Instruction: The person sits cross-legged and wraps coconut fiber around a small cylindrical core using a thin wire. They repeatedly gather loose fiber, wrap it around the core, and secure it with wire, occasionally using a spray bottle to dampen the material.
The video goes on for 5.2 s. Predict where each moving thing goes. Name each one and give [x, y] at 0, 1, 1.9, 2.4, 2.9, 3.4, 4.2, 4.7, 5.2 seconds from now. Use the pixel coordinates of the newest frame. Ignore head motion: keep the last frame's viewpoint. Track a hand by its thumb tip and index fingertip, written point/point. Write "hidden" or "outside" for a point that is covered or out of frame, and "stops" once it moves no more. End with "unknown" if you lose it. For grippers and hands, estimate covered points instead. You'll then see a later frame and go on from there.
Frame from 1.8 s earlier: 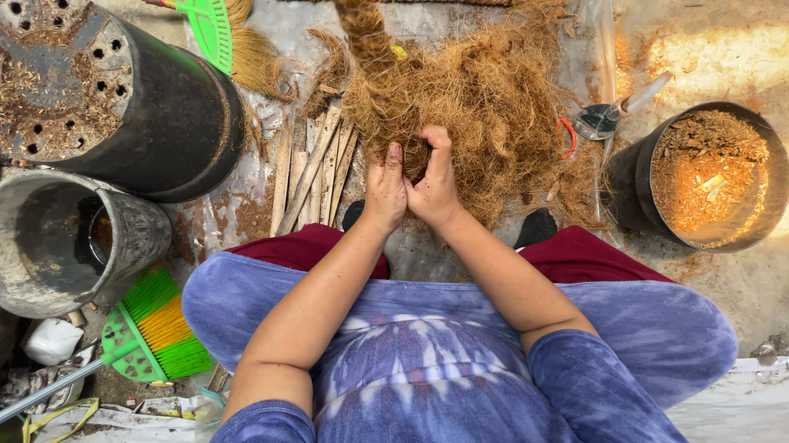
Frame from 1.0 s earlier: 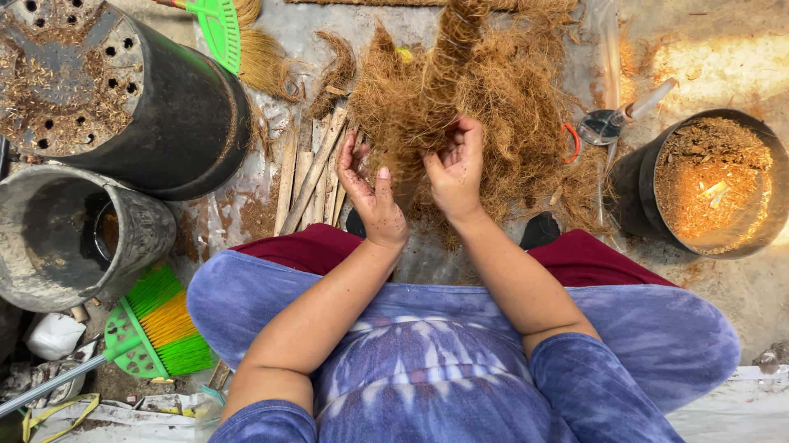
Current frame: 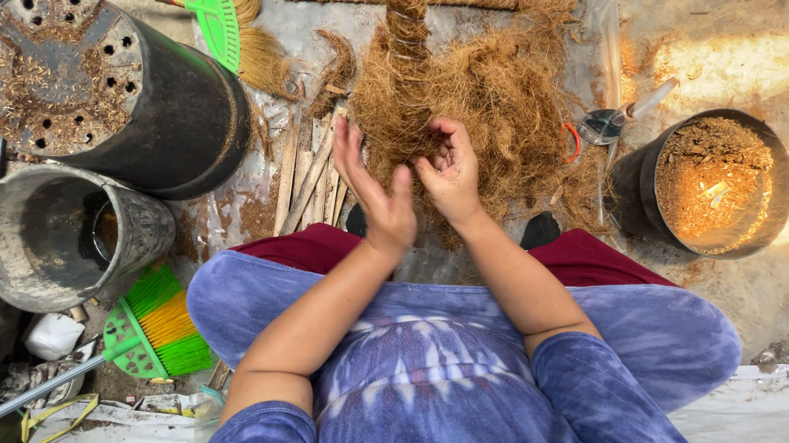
coconut fiber wrapped pole: [408, 71] [380, 83] [408, 86] [382, 90] [431, 91] [444, 94] [448, 87] [469, 92] [469, 81]
left hand: [407, 169]/[356, 130] [408, 144]/[402, 126] [414, 159]/[414, 142] [396, 145]/[396, 125] [417, 168]/[415, 146] [429, 169]/[421, 144] [440, 184]/[431, 140] [448, 180]/[443, 138] [471, 147]/[457, 114]
right hand: [417, 162]/[431, 122] [401, 167]/[412, 136] [435, 159]/[433, 136] [454, 136]/[442, 151] [462, 144]/[451, 155] [462, 138]/[449, 131] [447, 138]/[451, 126] [455, 136]/[469, 119] [472, 123]/[487, 96]

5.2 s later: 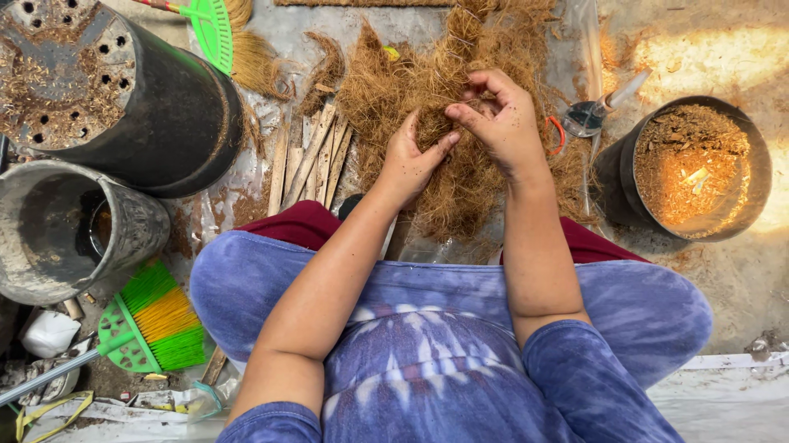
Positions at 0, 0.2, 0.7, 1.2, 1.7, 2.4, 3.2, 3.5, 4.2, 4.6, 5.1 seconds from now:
coconut fiber wrapped pole: [449, 74] [447, 71] [447, 67] [462, 70] [444, 74] [444, 71] [444, 71] [447, 71] [461, 65] [445, 67] [430, 67]
thin white binding thread: hidden hidden hidden hidden hidden hidden hidden [456, 100] hidden hidden [417, 121]
left hand: [454, 139]/[440, 107] [453, 129]/[417, 95] [450, 137]/[441, 109] [438, 122]/[436, 102] [427, 144]/[428, 137] [437, 144]/[420, 152] [439, 147]/[415, 112] [437, 146]/[426, 117] [444, 139]/[422, 92] [429, 140]/[407, 106] [417, 136]/[393, 106]
right hand: [453, 113]/[466, 87] [455, 128]/[462, 117] [451, 104]/[461, 104] [462, 110]/[471, 104] [444, 115]/[455, 106] [443, 107]/[454, 98] [445, 104]/[450, 114] [443, 106]/[454, 103] [445, 105]/[456, 105] [430, 114]/[443, 112] [417, 156]/[419, 163]

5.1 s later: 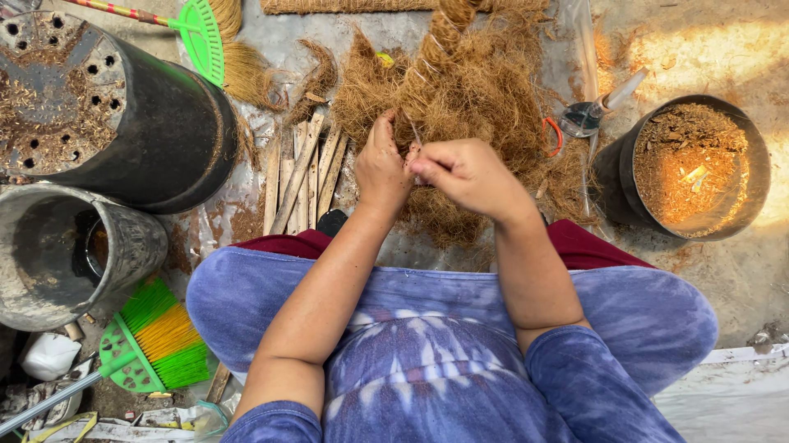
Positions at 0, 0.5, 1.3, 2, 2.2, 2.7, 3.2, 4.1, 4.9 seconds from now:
coconut fiber wrapped pole: [425, 74] [465, 82] [422, 66] [404, 80] [389, 82] [405, 89] [409, 89] [446, 79] [404, 79]
thin white binding thread: [414, 132] [412, 133] [408, 135] [405, 139] hidden hidden hidden hidden [426, 106]
left hand: [414, 143]/[389, 114] [428, 159]/[408, 121] [409, 137]/[390, 111] [409, 134]/[382, 102] [402, 129]/[374, 100] [405, 140]/[389, 108] [406, 138]/[399, 110] [439, 163]/[417, 113] [399, 121]/[397, 109]
right hand: [416, 168]/[418, 173] [449, 122]/[435, 130] [418, 181]/[419, 192] [436, 200]/[420, 200] [454, 125]/[440, 126] [460, 111]/[443, 87] [444, 116]/[435, 95] [437, 118]/[445, 112] [470, 121]/[450, 123]

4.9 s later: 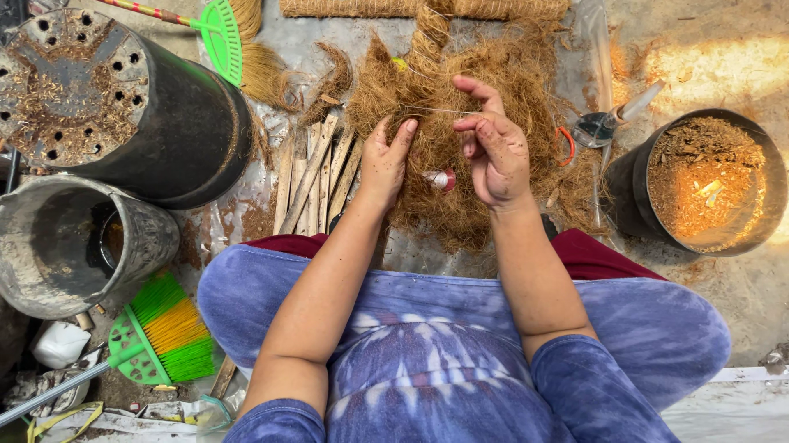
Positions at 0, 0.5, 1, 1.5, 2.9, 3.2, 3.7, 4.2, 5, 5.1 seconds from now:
coconut fiber wrapped pole: [419, 84] [419, 85] [461, 98] [476, 100] [462, 92] [464, 92] [460, 89] [462, 88] [457, 86] [448, 86]
left hand: [412, 125]/[410, 114] [409, 125]/[415, 117] [426, 148]/[450, 177] [407, 156]/[420, 142] [433, 169]/[415, 146] [432, 172]/[434, 159] [432, 172]/[437, 159] [390, 133]/[436, 131] [435, 150]/[439, 144] [433, 149]/[433, 143]
right hand: [485, 127]/[465, 129] [463, 111]/[452, 107] [444, 160]/[438, 141] [463, 132]/[471, 123] [439, 133]/[446, 124] [437, 133]/[445, 126] [443, 132]/[449, 114] [444, 134]/[451, 112] [441, 133]/[447, 115] [431, 136]/[447, 119]

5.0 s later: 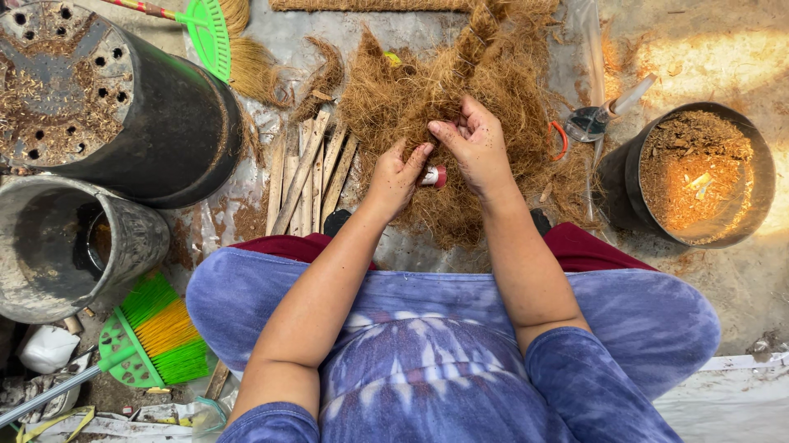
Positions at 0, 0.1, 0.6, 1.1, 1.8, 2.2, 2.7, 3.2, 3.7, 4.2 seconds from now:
coconut fiber wrapped pole: [450, 81] [441, 81] [458, 80] [471, 94] [510, 109] [510, 111] [506, 109] [490, 105] [462, 91] [381, 87]
left hand: [428, 146]/[433, 140] [426, 145]/[427, 139] [425, 155]/[406, 125] [428, 161]/[431, 142] [446, 178]/[441, 139] [401, 138]/[444, 134] [453, 171]/[456, 155] [445, 168]/[438, 144] [430, 153]/[436, 136] [389, 130]/[392, 121]
right hand: [435, 129]/[440, 110] [425, 132]/[441, 115] [423, 143]/[448, 118] [440, 154]/[442, 108] [455, 171]/[450, 147] [458, 173]/[457, 152] [457, 171]/[454, 150] [445, 163]/[446, 137] [434, 138]/[435, 111] [460, 117]/[451, 137]

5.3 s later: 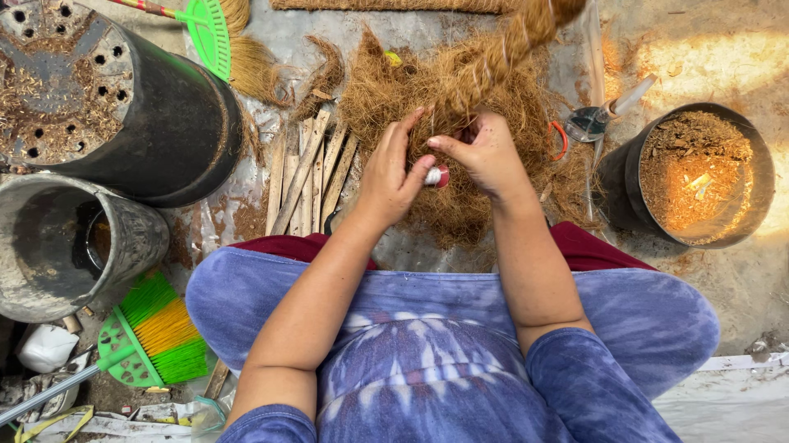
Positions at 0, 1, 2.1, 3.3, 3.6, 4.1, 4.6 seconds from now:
coconut fiber wrapped pole: [466, 91] [374, 61] [416, 66] [381, 70] [411, 78] [421, 84] [382, 77]
thin white binding thread: hidden [404, 103] hidden [386, 115] hidden hidden hidden
left hand: [431, 157]/[416, 116] [367, 109]/[379, 102] [396, 134]/[388, 116] [370, 131]/[384, 116] [378, 145]/[410, 165] [388, 137]/[413, 127] [379, 137]/[373, 124]
right hand: [433, 143]/[438, 116] [450, 91]/[445, 108] [371, 174]/[390, 178] [403, 135]/[441, 145] [410, 153]/[402, 133] [420, 139]/[434, 134] [388, 130]/[400, 105]

